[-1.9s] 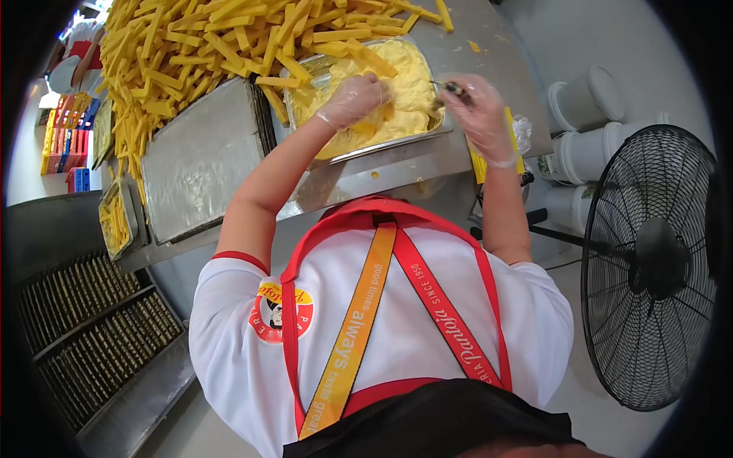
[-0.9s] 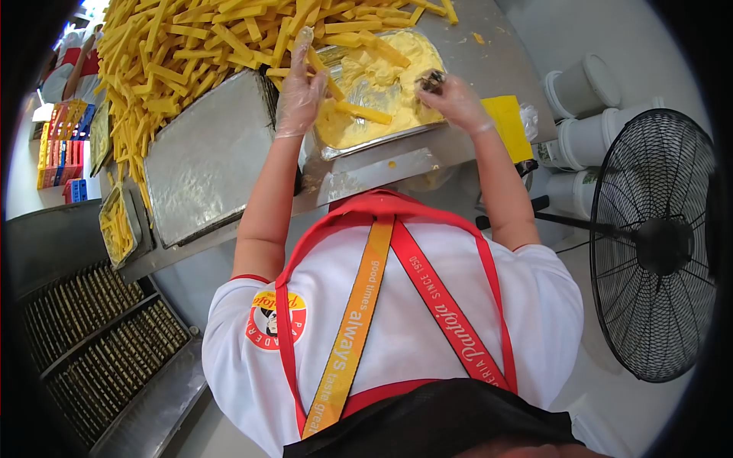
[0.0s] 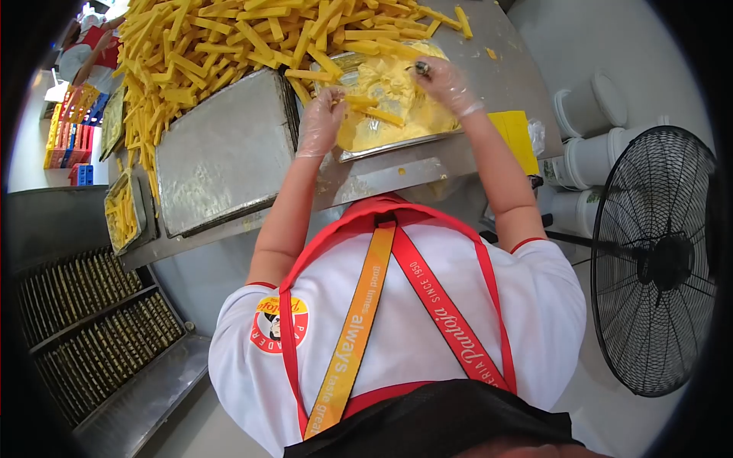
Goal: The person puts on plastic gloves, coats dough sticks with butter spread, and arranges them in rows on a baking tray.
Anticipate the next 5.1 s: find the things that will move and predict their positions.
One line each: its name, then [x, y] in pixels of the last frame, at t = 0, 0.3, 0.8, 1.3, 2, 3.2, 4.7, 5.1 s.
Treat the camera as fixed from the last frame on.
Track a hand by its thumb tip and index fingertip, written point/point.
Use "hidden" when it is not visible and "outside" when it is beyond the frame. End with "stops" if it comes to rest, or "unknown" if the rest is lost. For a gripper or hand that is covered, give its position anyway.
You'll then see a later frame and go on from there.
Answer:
black-handled spreading knife: [420, 69] [428, 58] [416, 66] [424, 65] [423, 68] [405, 69] [401, 87] [401, 70]
yellow dough stick: [357, 101] [356, 100] [362, 95] [366, 96] [368, 95] [190, 130] [155, 150] [159, 157]
left hand: [344, 102]/[340, 93] [344, 106]/[336, 93] [348, 102]/[339, 84] [352, 102]/[341, 82] [353, 103]/[347, 97] [187, 156]/[182, 155] [180, 140]/[157, 146] [227, 113]/[200, 108]
right hand: [412, 73]/[418, 66] [413, 63]/[425, 64] [399, 68]/[400, 67] [404, 68]/[408, 72] [405, 71]/[409, 74] [398, 54]/[405, 55] [386, 62]/[392, 59] [383, 60]/[384, 63]

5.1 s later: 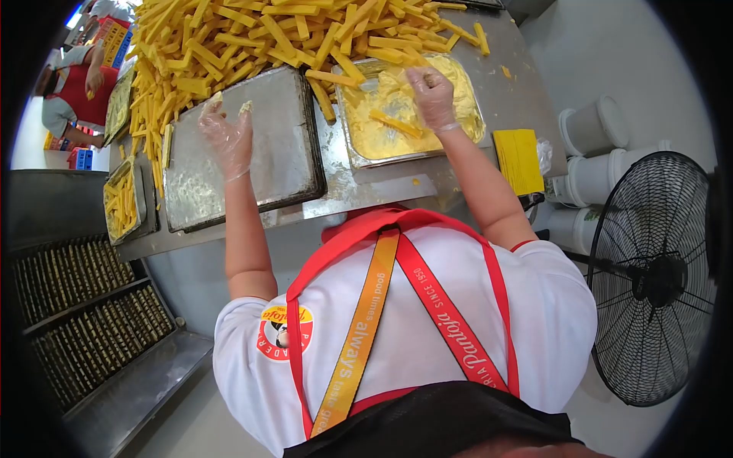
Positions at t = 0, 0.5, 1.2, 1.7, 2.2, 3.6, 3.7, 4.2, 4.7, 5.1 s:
black-handled spreading knife: [426, 82] [426, 83] [435, 96] [442, 99] [451, 95] [441, 96] [439, 95] [444, 93] [432, 94] [434, 81]
yellow dough stick: [395, 124] [395, 124] [395, 124] [399, 124] [398, 127] [380, 121] [380, 120] [384, 117] stops
left hand: [247, 108]/[219, 100] [264, 116]/[236, 108] [377, 125]/[373, 105] [372, 113]/[373, 113] [372, 117]/[373, 113] [362, 131]/[355, 113] [362, 130]/[353, 109] [364, 128]/[356, 109] [367, 131]/[364, 119] [361, 134]/[369, 125]
right hand: [409, 71]/[410, 74] [407, 78]/[412, 79] [414, 100]/[417, 95] [425, 107]/[429, 109] [440, 94]/[442, 97] [437, 94]/[436, 93] [431, 95]/[430, 93] [432, 94]/[434, 95] [426, 93]/[426, 94] [423, 86]/[427, 88]

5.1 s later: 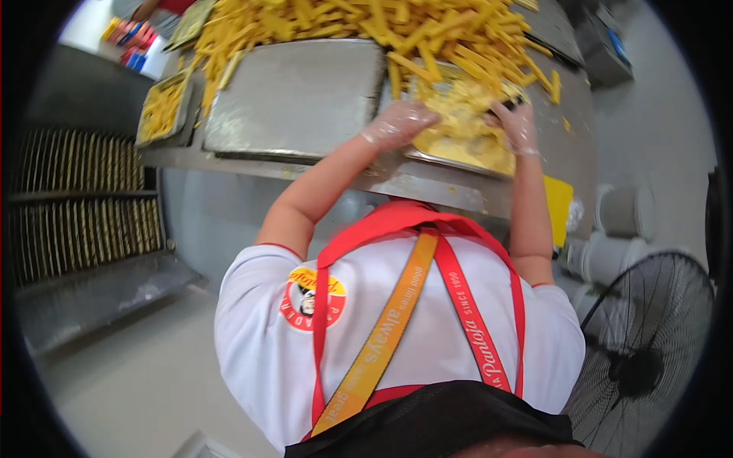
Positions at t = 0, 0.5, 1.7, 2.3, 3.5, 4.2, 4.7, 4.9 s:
black-handled spreading knife: [504, 105] [501, 118] [511, 102] [518, 119] [503, 120] [497, 126] [470, 110] [492, 98]
yellow dough stick: [449, 114] [234, 70] stops
yellow dough stick: hidden hidden [427, 83] [453, 124] [443, 117] [249, 64] stops
left hand: [422, 126]/[433, 121] [229, 90]/[223, 86] [415, 76]/[429, 68] [435, 127]/[443, 115] [424, 129]/[420, 121] [244, 83]/[238, 82] [415, 86]/[406, 61] [424, 81]/[419, 65]
right hand: [493, 106]/[495, 109] [493, 113]/[495, 114] [499, 102]/[504, 104] [504, 127]/[507, 121] [496, 117]/[498, 115] [488, 121]/[490, 125] [461, 107]/[467, 106] [480, 99]/[480, 100]

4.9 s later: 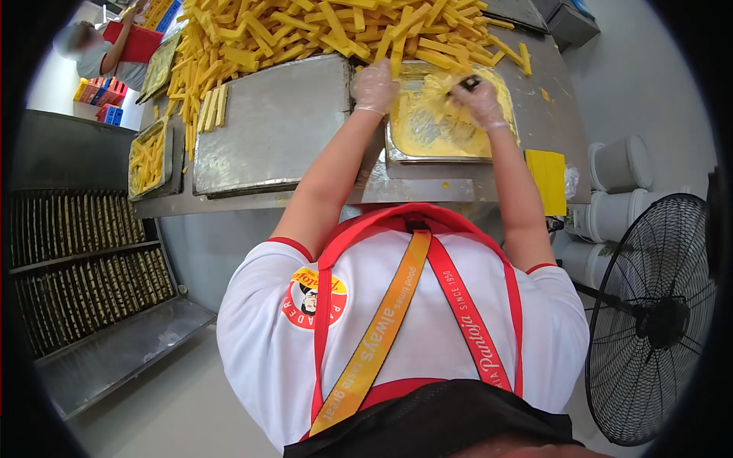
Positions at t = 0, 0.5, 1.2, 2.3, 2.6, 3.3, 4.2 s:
black-handled spreading knife: [465, 86] [467, 102] [484, 93] [474, 90] [469, 85] [470, 98] [453, 112]
yellow dough stick: [383, 48] [386, 48] [429, 113] [433, 110] [429, 107] [230, 97] [229, 101]
left hand: [395, 83]/[387, 69] [395, 81]/[386, 68] [408, 118]/[406, 101] [409, 122]/[414, 114] [406, 120]/[414, 113] [228, 120]/[221, 121] [346, 57]/[340, 56]
right hand: [453, 89]/[454, 90] [459, 107]/[464, 104] [476, 95]/[476, 95] [469, 90]/[468, 91] [463, 85]/[465, 86] [456, 96]/[459, 97] [450, 113]/[450, 109]

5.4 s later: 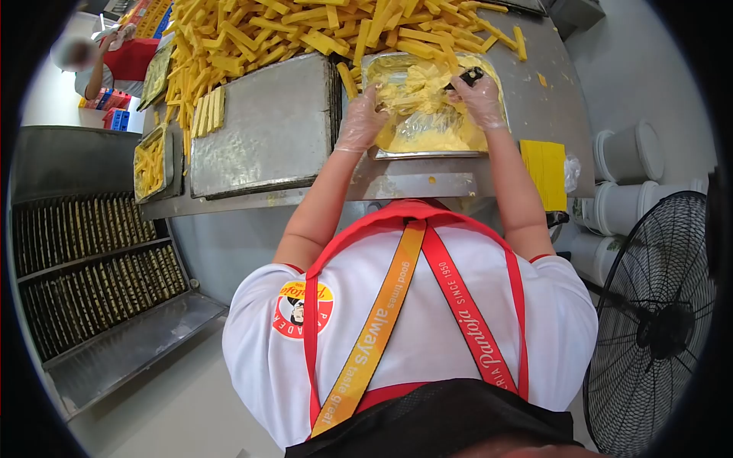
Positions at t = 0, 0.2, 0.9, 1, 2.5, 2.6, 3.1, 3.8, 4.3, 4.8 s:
black-handled spreading knife: [463, 79] [448, 83] [461, 94] [459, 93] [463, 78] [461, 84] [453, 87] [454, 91] [467, 93] [453, 103]
yellow dough stick: [401, 103] [404, 104] [234, 96] [225, 103] stops
yellow dough stick: hidden hidden hidden hidden [402, 87] [407, 101] [409, 111] [402, 111] [337, 95] [234, 98]
left hand: [385, 110]/[379, 88] [384, 113]/[381, 106] [235, 116]/[229, 118] [225, 122]/[220, 125] [384, 97]/[379, 90] [390, 111]/[383, 105] [385, 116]/[380, 102] [385, 121]/[380, 119] [329, 107]/[324, 101] [239, 120]/[233, 122]
right hand: [450, 81]/[453, 81] [443, 82]/[443, 83] [449, 92]/[454, 94] [446, 92]/[451, 93] [451, 85]/[456, 83] [450, 88]/[457, 86] [446, 85]/[447, 86] [442, 89]/[445, 87] [454, 93]/[458, 94] [434, 106]/[439, 106]

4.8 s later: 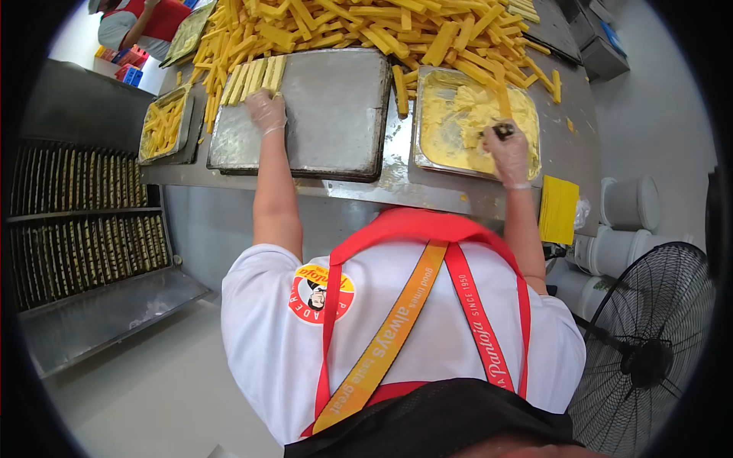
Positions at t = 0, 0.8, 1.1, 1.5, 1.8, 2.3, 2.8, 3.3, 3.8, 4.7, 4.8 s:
black-handled spreading knife: [503, 131] [490, 114] [518, 130] [516, 115] [511, 115] [504, 123] [510, 115] [511, 126] [508, 108] [509, 113] [516, 117]
yellow dough stick: hidden [442, 41] [433, 48] [465, 122] [464, 123] [460, 123] [455, 123] [288, 69] [290, 70] [297, 74] [297, 74]
yellow dough stick: hidden hidden hidden hidden hidden hidden hidden hidden [302, 30] [441, 85] [454, 106]
left hand: [277, 97]/[269, 98] [430, 60]/[420, 47] [417, 67]/[412, 57] [436, 123]/[437, 106] [436, 125]/[436, 110] [437, 126]/[431, 119] [430, 127]/[428, 119] [286, 90]/[278, 89] [315, 49]/[303, 38] [419, 83]/[422, 75] [433, 109]/[439, 101]
right hand: [486, 130]/[490, 131] [482, 116]/[486, 113] [508, 130]/[512, 127] [507, 112]/[508, 108] [498, 114]/[502, 112] [500, 119]/[500, 118] [500, 113]/[502, 119] [500, 122]/[502, 126] [496, 105]/[502, 107] [497, 117]/[500, 120] [504, 118]/[509, 122]

